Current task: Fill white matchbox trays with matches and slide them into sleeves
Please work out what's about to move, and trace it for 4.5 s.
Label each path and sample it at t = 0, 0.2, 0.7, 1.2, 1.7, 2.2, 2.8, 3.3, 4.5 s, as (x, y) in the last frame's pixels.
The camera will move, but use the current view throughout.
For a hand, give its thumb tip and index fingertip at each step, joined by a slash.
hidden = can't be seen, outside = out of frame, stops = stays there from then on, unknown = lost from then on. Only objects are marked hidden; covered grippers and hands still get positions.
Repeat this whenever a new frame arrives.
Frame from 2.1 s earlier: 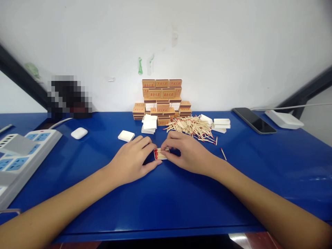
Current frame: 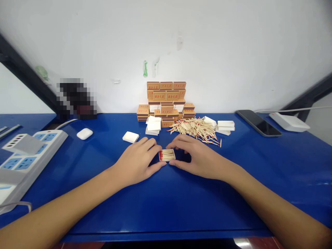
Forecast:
white tray with matches: (168, 155) (168, 155) (167, 155) (171, 153) (174, 154) (180, 150) (177, 149) (182, 141) (184, 140)
left hand: (165, 162)/(161, 152) (165, 162)/(161, 152) (165, 162)/(161, 152) (167, 163)/(164, 144) outside/(80, 31) (140, 102)/(137, 100) (144, 113)/(140, 106) (145, 116)/(139, 108) (144, 114)/(139, 105)
right hand: (172, 162)/(167, 151) (172, 162)/(169, 152) (173, 163)/(174, 154) (178, 161)/(178, 153) (187, 165)/(188, 158) (195, 160)/(197, 151) (191, 158)/(192, 151) (195, 149)/(198, 144) (197, 149)/(200, 142)

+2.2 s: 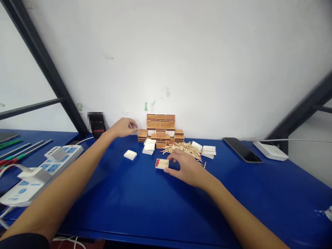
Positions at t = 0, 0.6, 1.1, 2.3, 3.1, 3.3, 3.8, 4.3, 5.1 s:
white tray with matches: (162, 164) (161, 163) (165, 158) (165, 157) (168, 158) (166, 159) (165, 161) stops
orange matchbox sleeve: (143, 133) (143, 133) (142, 133) (140, 132) (151, 156) (152, 162) stops
left hand: (139, 131)/(137, 129) (141, 137)/(140, 132) (142, 139)/(139, 133) (140, 137)/(138, 132) (149, 150)/(153, 159) (151, 156)/(153, 167) (152, 155)/(153, 168) (151, 152)/(151, 165) (153, 152)/(153, 165)
right hand: (166, 169)/(168, 163) (165, 168)/(166, 163) (168, 162)/(170, 159) (169, 162)/(171, 158) (171, 162)/(171, 154) (170, 162)/(169, 154) (168, 164)/(168, 156) (167, 164)/(169, 156) (165, 166)/(168, 159)

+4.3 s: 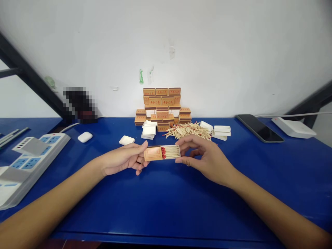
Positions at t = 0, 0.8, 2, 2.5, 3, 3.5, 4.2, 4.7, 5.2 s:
white tray with matches: (171, 152) (168, 153) (170, 155) (173, 158) (174, 159) (174, 160) (162, 147) (163, 149) (166, 154)
orange matchbox sleeve: (153, 154) (153, 153) (156, 155) (158, 157) (159, 159) (159, 159) (148, 147) (149, 149) (151, 153)
red-tipped match: hidden (166, 177) (166, 177) (166, 177) (166, 177) (166, 177) (164, 181) (165, 166) (166, 150)
left hand: (149, 142)/(151, 161) (153, 142)/(153, 159) (161, 167)/(164, 153) (163, 169)/(165, 155) (164, 170)/(165, 155) (164, 171)/(165, 156) (153, 158)/(155, 144) (153, 160)/(156, 147) (156, 165)/(158, 150)
right hand: (175, 160)/(177, 147) (172, 162)/(175, 150) (172, 158)/(173, 152) (170, 159)/(172, 158) (170, 161)/(173, 159) (170, 158)/(173, 159) (159, 186)/(160, 184) (166, 166)/(160, 167) (169, 147)/(170, 148)

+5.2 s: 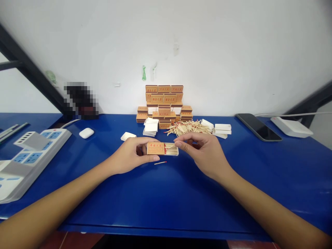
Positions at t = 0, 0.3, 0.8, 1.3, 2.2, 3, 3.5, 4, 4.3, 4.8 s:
white tray with matches: (171, 149) (172, 149) (169, 145) (165, 141) (170, 147) (170, 145) (170, 146) (170, 146) (169, 149) (167, 151)
orange matchbox sleeve: (156, 148) (156, 149) (154, 145) (151, 141) (155, 147) (155, 146) (155, 146) (157, 146) (158, 149) (160, 150)
red-tipped match: (160, 163) (160, 163) (160, 163) (162, 163) (171, 141) hidden hidden hidden hidden hidden
left hand: (161, 159)/(162, 145) (161, 160)/(162, 146) (159, 155)/(160, 142) (156, 151)/(158, 138) (160, 157)/(161, 143) (160, 155)/(161, 142) (160, 156)/(161, 140) (163, 156)/(163, 142) (164, 158)/(163, 143) (166, 160)/(166, 143)
right hand: (175, 142)/(175, 143) (174, 143)/(175, 145) (177, 141)/(176, 142) (157, 168)/(160, 168) (174, 137)/(175, 137) (174, 139)/(170, 142) (174, 140)/(169, 142) (174, 140)/(171, 144) (172, 142)/(170, 145) (169, 145)/(168, 147)

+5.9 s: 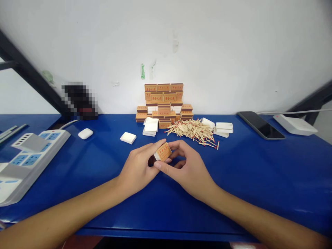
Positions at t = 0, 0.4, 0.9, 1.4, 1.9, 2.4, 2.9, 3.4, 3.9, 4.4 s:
left hand: (164, 160)/(168, 141) (165, 164)/(167, 137) (162, 152)/(173, 158) (165, 155)/(173, 158) (165, 152)/(175, 157) (162, 147)/(171, 159) (163, 149)/(169, 159) stops
right hand: (156, 164)/(164, 149) (161, 161)/(166, 143) (163, 163)/(161, 144) (159, 166)/(161, 147) (163, 162)/(161, 145) (161, 165)/(163, 144) (161, 164)/(161, 144) (162, 164)/(162, 144) stops

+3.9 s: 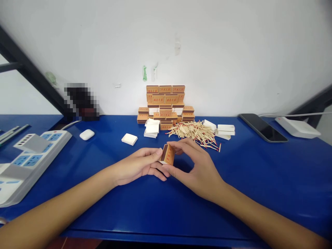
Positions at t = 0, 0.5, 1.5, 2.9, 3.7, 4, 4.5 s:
orange matchbox sleeve: (168, 155) (168, 154) (168, 152) (173, 161) (160, 181) (154, 190) (155, 190)
left hand: (166, 149)/(172, 161) (166, 151)/(171, 161) (163, 147)/(159, 151) (164, 149)/(163, 155) (151, 140)/(151, 135) (152, 135)/(151, 122) (152, 133)/(150, 125)
right hand: (165, 165)/(166, 147) (166, 164)/(166, 146) (166, 162)/(169, 143) (168, 161)/(171, 151) (165, 195)/(155, 178) (156, 210)/(150, 179) (164, 188)/(160, 179)

